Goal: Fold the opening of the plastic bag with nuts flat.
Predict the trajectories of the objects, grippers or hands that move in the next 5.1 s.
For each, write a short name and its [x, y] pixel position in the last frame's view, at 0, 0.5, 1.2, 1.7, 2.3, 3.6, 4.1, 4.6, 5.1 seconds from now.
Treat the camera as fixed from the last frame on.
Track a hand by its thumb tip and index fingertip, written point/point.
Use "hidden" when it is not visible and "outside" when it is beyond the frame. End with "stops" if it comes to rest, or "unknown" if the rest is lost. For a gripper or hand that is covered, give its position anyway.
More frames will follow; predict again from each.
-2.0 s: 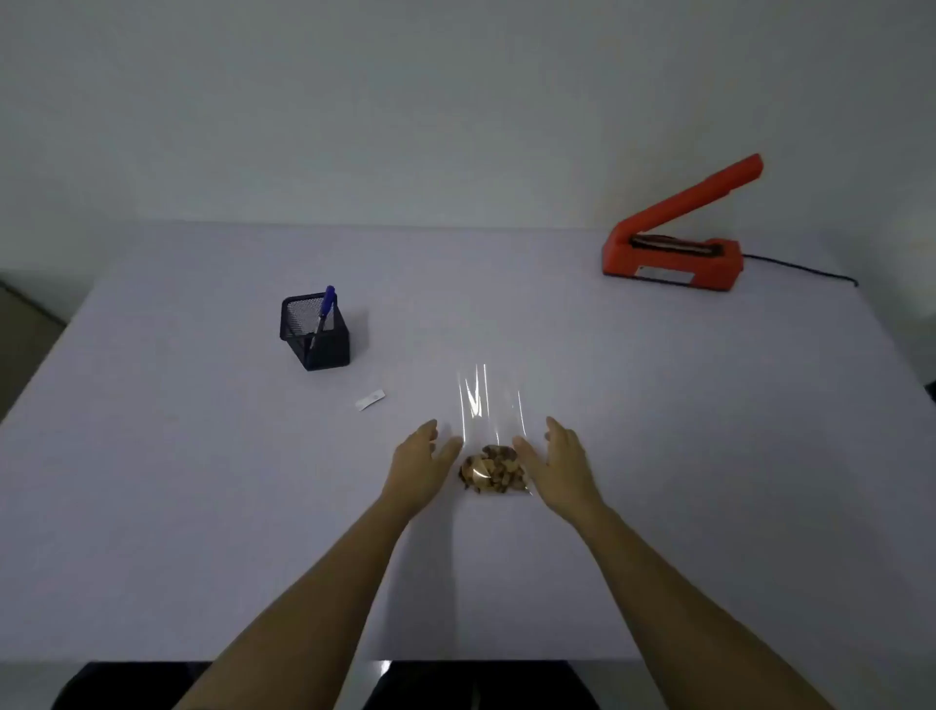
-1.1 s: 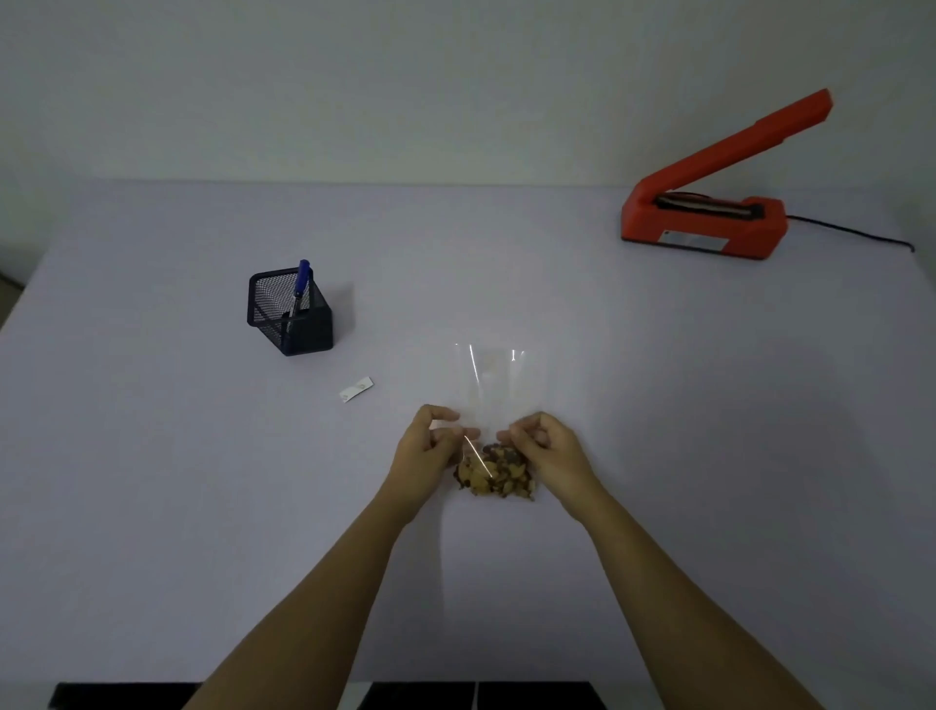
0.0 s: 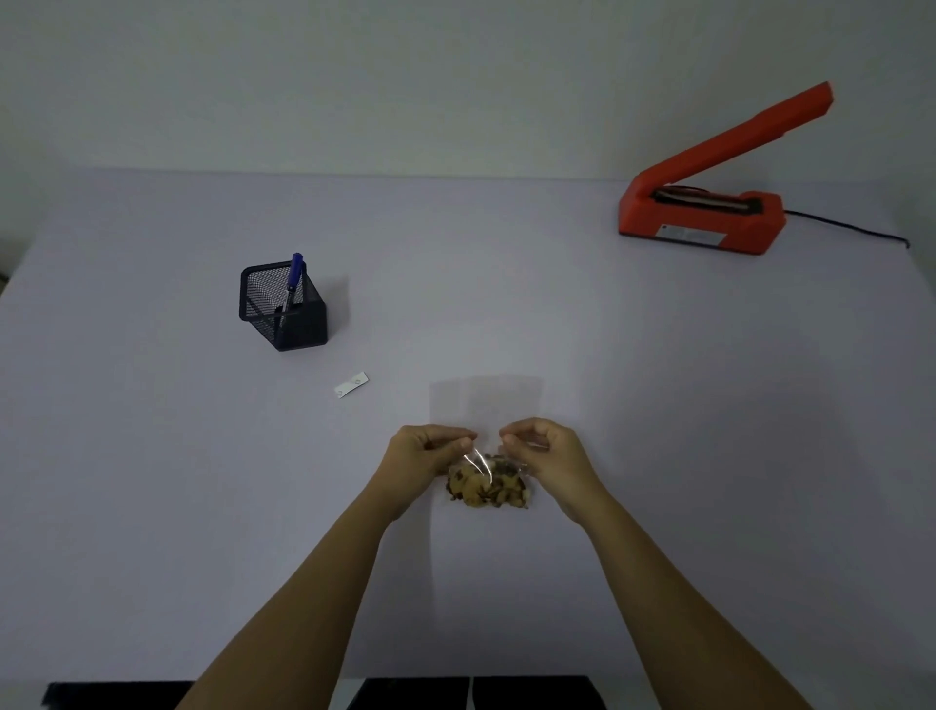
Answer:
left hand: [469, 442]/[476, 434] [453, 445]/[454, 437] [453, 442]/[447, 405] [447, 458]/[465, 452] [455, 441]/[475, 416] [458, 443]/[472, 384] [460, 442]/[476, 389] [459, 442]/[461, 373] [460, 434]/[461, 388]
right hand: [504, 438]/[502, 432] [510, 444]/[515, 441] [507, 443]/[535, 410] [504, 445]/[498, 445] [505, 445]/[493, 419] [504, 445]/[498, 389] [505, 446]/[497, 399] [506, 449]/[518, 381] [517, 419]/[512, 405]

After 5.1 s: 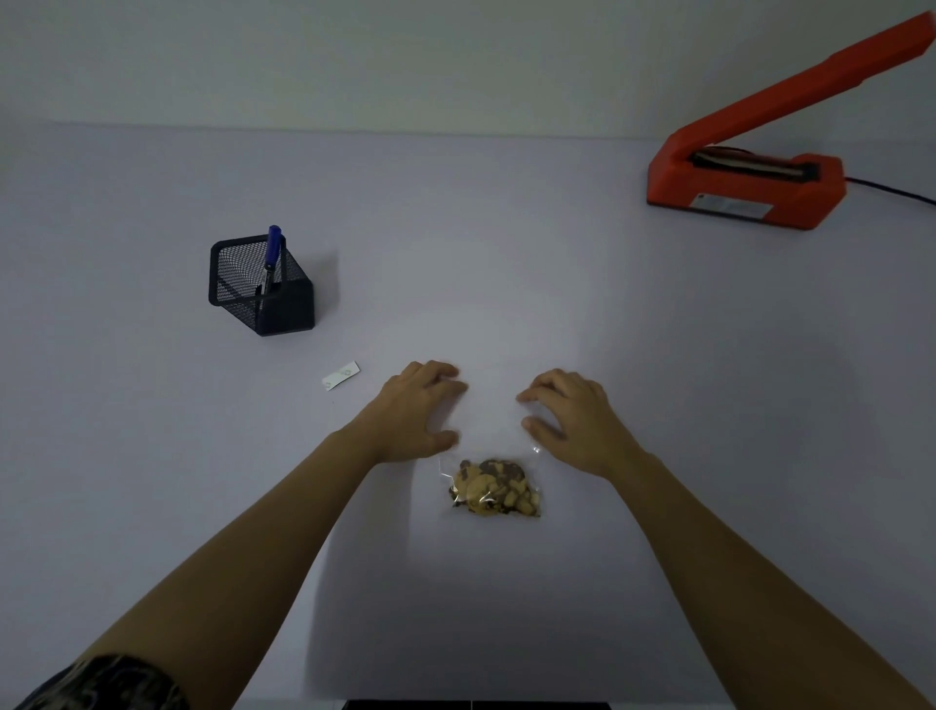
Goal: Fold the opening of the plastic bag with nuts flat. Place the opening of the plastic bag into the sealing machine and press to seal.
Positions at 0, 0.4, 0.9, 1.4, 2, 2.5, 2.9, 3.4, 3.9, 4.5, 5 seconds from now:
clear plastic bag of nuts: [491, 452] [500, 441] [500, 441] [500, 441] [500, 441] [500, 441] [500, 441] [500, 441] [500, 441] [501, 461] [551, 469]
red heat sealing machine: [744, 184] [744, 184] [744, 184] [744, 184] [746, 188] [759, 322] [766, 366] stops
left hand: [460, 432]/[462, 379] [474, 393]/[472, 346] [616, 277]/[607, 243] [674, 189]/[641, 173] [684, 195]/[670, 171] [677, 323]/[680, 260] [677, 367]/[674, 312] [673, 376]/[669, 319] [632, 379]/[629, 305] [442, 409]/[416, 402] [513, 419]/[511, 424]
right hand: [524, 416]/[520, 399] [541, 388]/[533, 375] [698, 324]/[733, 300] [797, 224]/[848, 212] [786, 228]/[819, 207] [780, 383]/[828, 355] [800, 433]/[850, 405] [804, 435]/[851, 408] [766, 450]/[824, 441] [538, 415]/[554, 416] [579, 434]/[576, 455]

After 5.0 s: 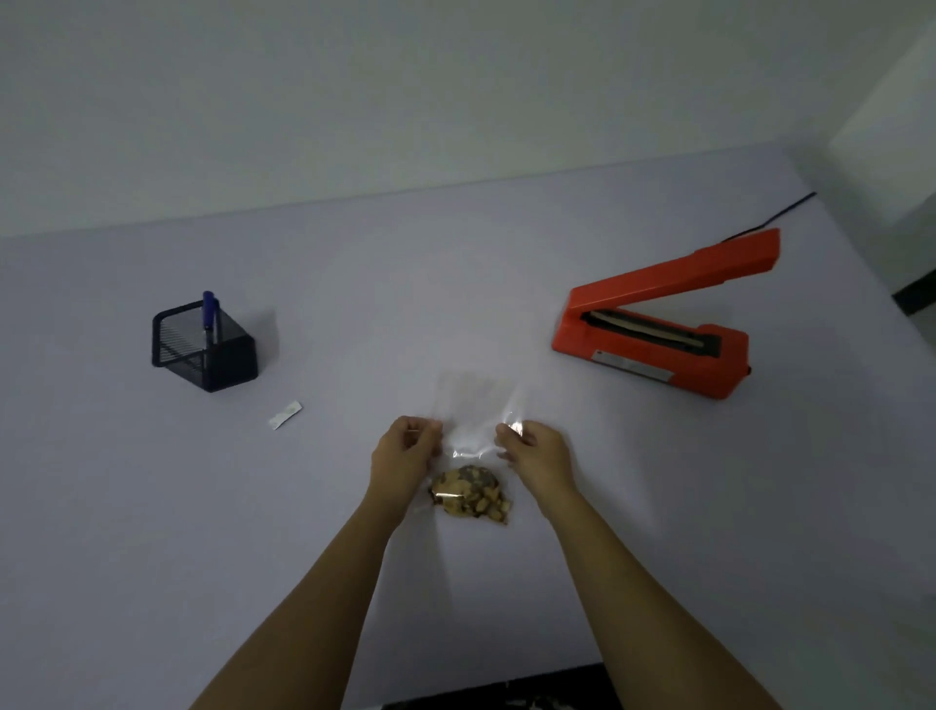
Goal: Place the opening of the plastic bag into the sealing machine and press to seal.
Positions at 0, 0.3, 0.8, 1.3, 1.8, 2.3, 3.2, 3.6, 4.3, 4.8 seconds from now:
clear plastic bag of nuts: [475, 460] [589, 447] [641, 412] [642, 402] stops
left hand: [443, 425]/[444, 430] [555, 410]/[565, 422] [611, 375]/[617, 394] [610, 363]/[622, 391] stops
right hand: [506, 429]/[507, 448] [621, 420]/[614, 432] [680, 385]/[668, 392] [684, 376]/[674, 381] [709, 367]/[696, 393] [787, 180]/[796, 164] [754, 313]/[753, 306] [758, 320]/[751, 308] [761, 321]/[757, 304] [760, 320]/[763, 303]

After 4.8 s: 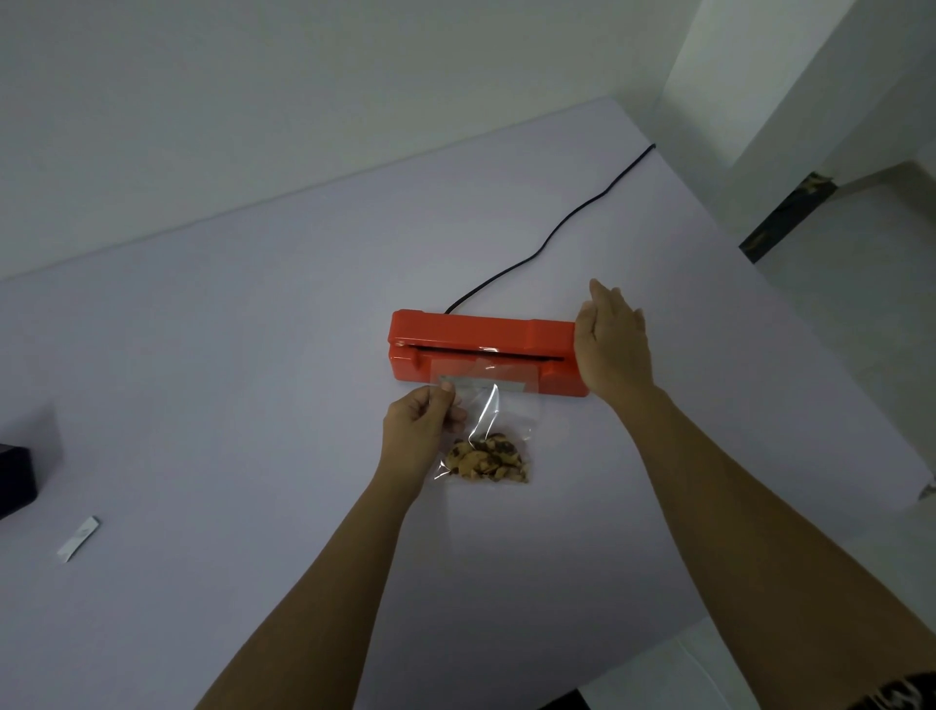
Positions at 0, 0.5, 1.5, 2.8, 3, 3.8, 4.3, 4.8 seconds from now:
clear plastic bag of nuts: [487, 422] [487, 420] [486, 417] [490, 415] [491, 414] [449, 433] [278, 547] [264, 562]
left hand: [446, 383]/[461, 410] [446, 384]/[462, 409] [442, 382]/[458, 403] [458, 365]/[457, 370] [462, 369]/[461, 370] [403, 402]/[405, 402] [205, 520]/[212, 524] [180, 538]/[182, 563]
right hand: [592, 306]/[598, 283] [578, 230]/[595, 184] [575, 358]/[581, 288] [545, 384]/[566, 314] [546, 383]/[566, 313] [527, 416]/[524, 397] [308, 539]/[299, 550] [273, 538]/[279, 538]

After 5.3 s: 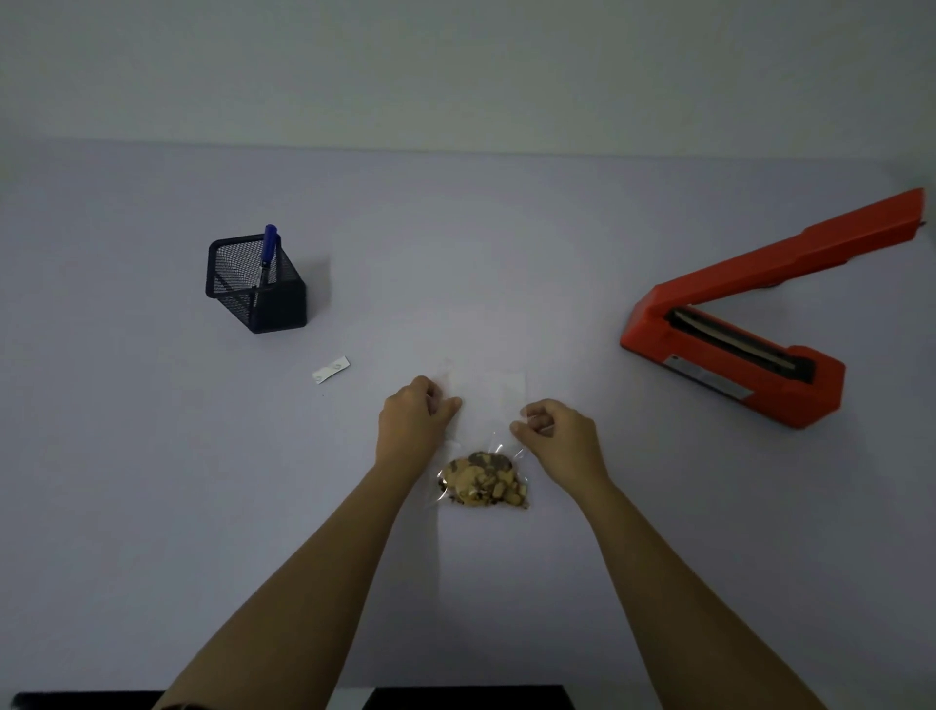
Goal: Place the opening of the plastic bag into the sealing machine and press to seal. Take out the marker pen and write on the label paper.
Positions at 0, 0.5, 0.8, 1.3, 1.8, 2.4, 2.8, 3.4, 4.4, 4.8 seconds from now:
blue marker pen: [265, 266] [265, 266] [265, 266] [265, 266] [264, 265] [264, 200] [272, 239] [300, 259] [397, 282] [401, 314]
small blue marker cap: hidden hidden hidden hidden hidden [214, 238] [201, 272] [244, 296] [214, 387] [229, 384]
left hand: [454, 396]/[435, 398] [441, 373]/[414, 357] [340, 351]/[323, 340] [256, 316]/[192, 278] [266, 304]/[235, 251] [232, 308]/[189, 242] [217, 283]/[218, 259] [237, 297]/[253, 304] [222, 387]/[219, 377] [231, 387]/[236, 381]
right hand: [514, 423]/[523, 414] [538, 388]/[544, 385] [485, 330]/[482, 331] [293, 236]/[310, 219] [264, 240]/[269, 228] [300, 157]/[293, 156] [326, 193]/[317, 181] [272, 259]/[252, 283] [356, 264]/[344, 269] [350, 291]/[343, 289]

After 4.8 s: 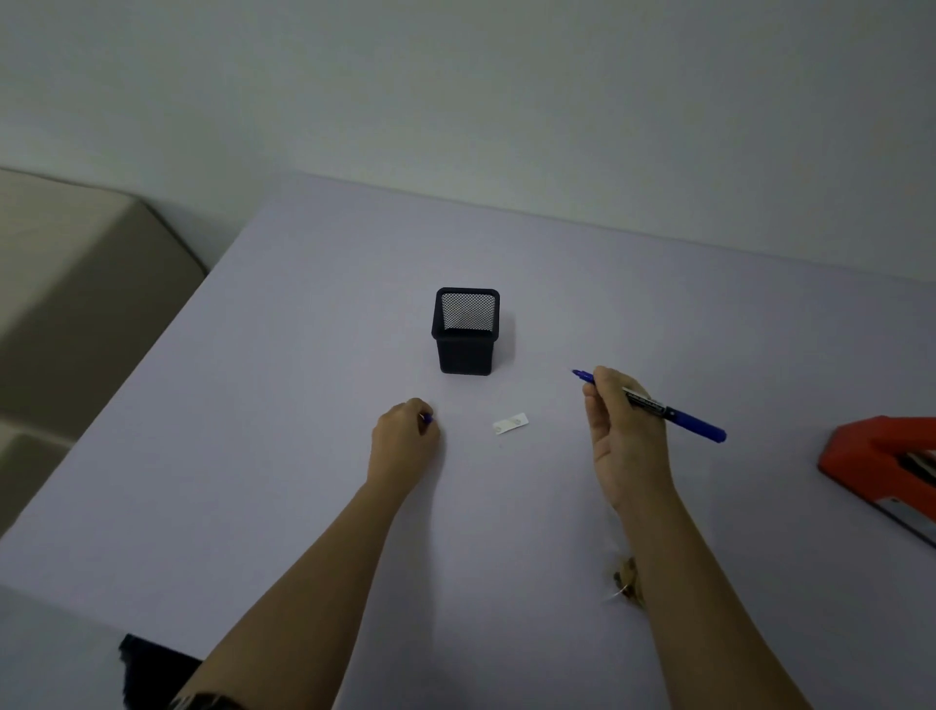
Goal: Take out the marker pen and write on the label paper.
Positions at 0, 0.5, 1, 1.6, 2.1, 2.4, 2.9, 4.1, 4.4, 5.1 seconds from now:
blue marker pen: [649, 405] [644, 405] [592, 406] [594, 414] [594, 430] [593, 429] [591, 429] [560, 442] [548, 441] [540, 442]
small white label paper: [510, 423] [510, 423] [522, 424] hidden hidden hidden hidden [503, 439] [500, 439] [492, 439]
left hand: [426, 422]/[427, 417] [489, 431]/[488, 414] [503, 444]/[512, 430] [510, 458]/[511, 438] [519, 458]/[525, 414] [511, 458]/[514, 434] [506, 431]/[501, 420] [491, 436]/[496, 431] [492, 439]/[495, 433] [481, 439]/[485, 433]
right hand: [598, 372]/[596, 370] [587, 375]/[588, 374] [545, 385]/[549, 386] [551, 388]/[556, 393] [558, 393]/[563, 399] [557, 391]/[561, 398] [553, 393]/[558, 398] [516, 421]/[520, 419] [506, 422]/[507, 426] [503, 430]/[502, 430]

